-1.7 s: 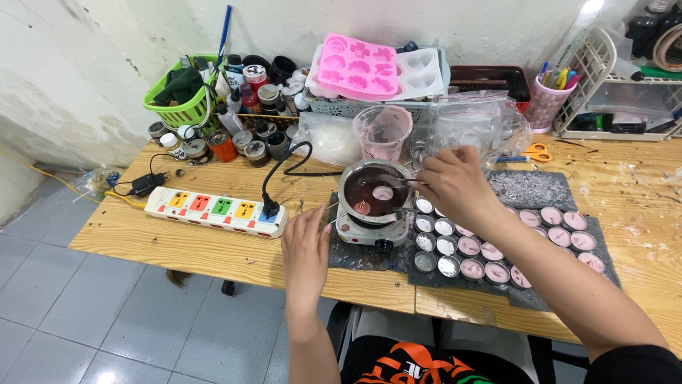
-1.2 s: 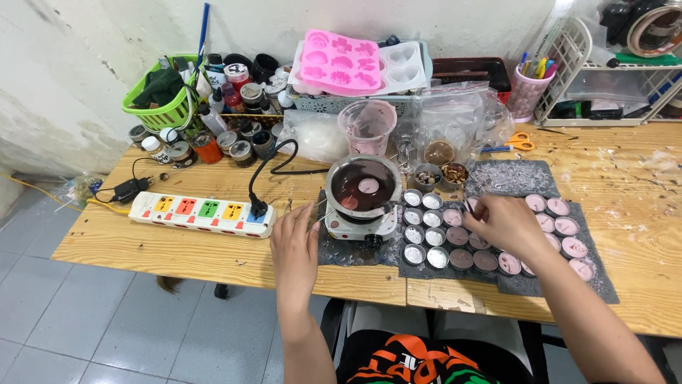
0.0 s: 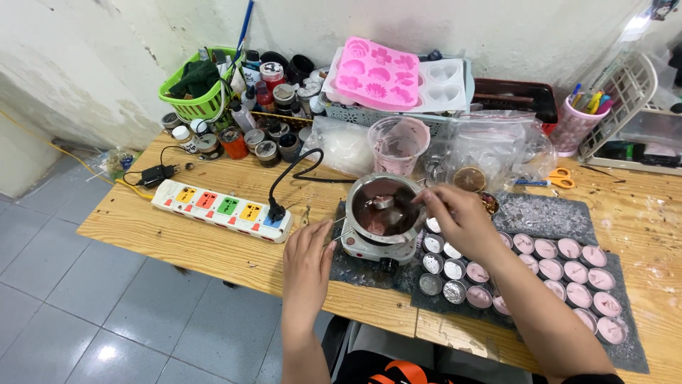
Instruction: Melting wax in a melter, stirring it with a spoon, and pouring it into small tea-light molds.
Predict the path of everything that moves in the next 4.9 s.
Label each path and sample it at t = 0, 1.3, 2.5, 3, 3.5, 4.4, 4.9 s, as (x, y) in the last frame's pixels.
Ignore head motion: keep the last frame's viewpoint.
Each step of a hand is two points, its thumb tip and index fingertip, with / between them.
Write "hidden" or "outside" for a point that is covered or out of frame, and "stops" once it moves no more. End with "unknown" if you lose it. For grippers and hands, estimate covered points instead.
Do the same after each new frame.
metal spoon: (406, 207) (411, 190) (409, 211) (407, 216) (408, 212) (412, 213) (415, 217)
small aluminum tea-light cup: (383, 202) (386, 214) (380, 218) (385, 229) (380, 223) (385, 220) (373, 219)
right hand: (427, 198)/(418, 200) (454, 174)/(440, 177) (418, 215)/(414, 211) (425, 215)/(421, 213) (429, 209)/(431, 209) (433, 215)/(434, 214) (440, 189)/(427, 204)

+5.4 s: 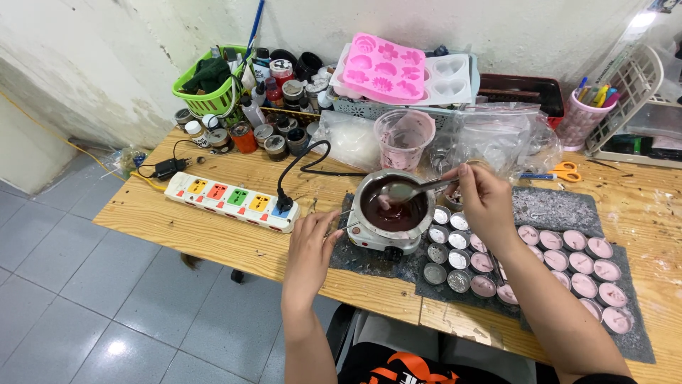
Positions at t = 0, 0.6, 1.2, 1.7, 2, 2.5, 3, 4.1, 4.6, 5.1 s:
metal spoon: (418, 189) (414, 190) (413, 184) (408, 190) (409, 195) (412, 202) (411, 193) (423, 214) stops
metal tweezers: (496, 267) (496, 267) (496, 267) (496, 267) (496, 267) (496, 267) (496, 267) (496, 267) (496, 267) (501, 252)
right hand: (461, 168)/(445, 177) (433, 193)/(433, 190) (428, 197)/(429, 192) (423, 203)/(424, 196) (425, 210)/(423, 204) (428, 205)/(428, 201) (427, 204)/(426, 197) (435, 206)/(439, 200) (507, 241)/(521, 243) (491, 255)/(508, 262)

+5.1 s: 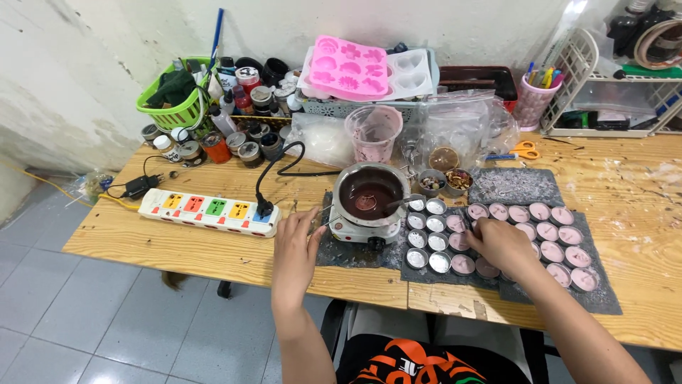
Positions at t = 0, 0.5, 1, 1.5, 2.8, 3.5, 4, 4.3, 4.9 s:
metal tweezers: (470, 227) (478, 197) (382, 178) (360, 188) (436, 158) (521, 170) (534, 164) (440, 166) (361, 185)
right hand: (466, 235)/(482, 240) (494, 200)/(488, 201) (409, 178)/(405, 169) (390, 185)/(389, 183) (461, 162)/(458, 157) (523, 175)/(521, 173) (538, 171)/(539, 165) (460, 173)/(454, 162) (389, 192)/(391, 191)

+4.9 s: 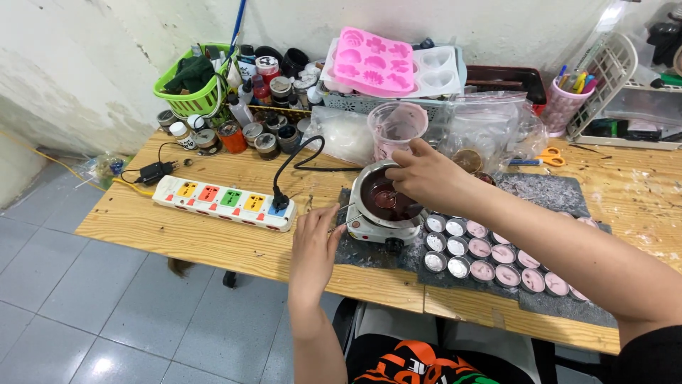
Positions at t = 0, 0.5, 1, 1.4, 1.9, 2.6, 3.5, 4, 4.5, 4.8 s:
metal tweezers: (396, 188) (413, 177) (409, 171) (410, 177) (449, 182) (456, 184) (458, 186) (454, 183) (458, 180) (496, 161)
small aluminum tea-light cup: (385, 198) (398, 190) (399, 190) (396, 193) (421, 192) (422, 190) (420, 192) (420, 189) (423, 186) (462, 166)
right hand: (412, 194)/(413, 193) (436, 185)/(421, 172) (434, 173)/(425, 168) (434, 182)/(424, 177) (467, 190)/(464, 179) (466, 192)/(468, 183) (466, 194)/(468, 185) (467, 191)/(467, 181) (471, 187)/(474, 178) (511, 167)/(515, 165)

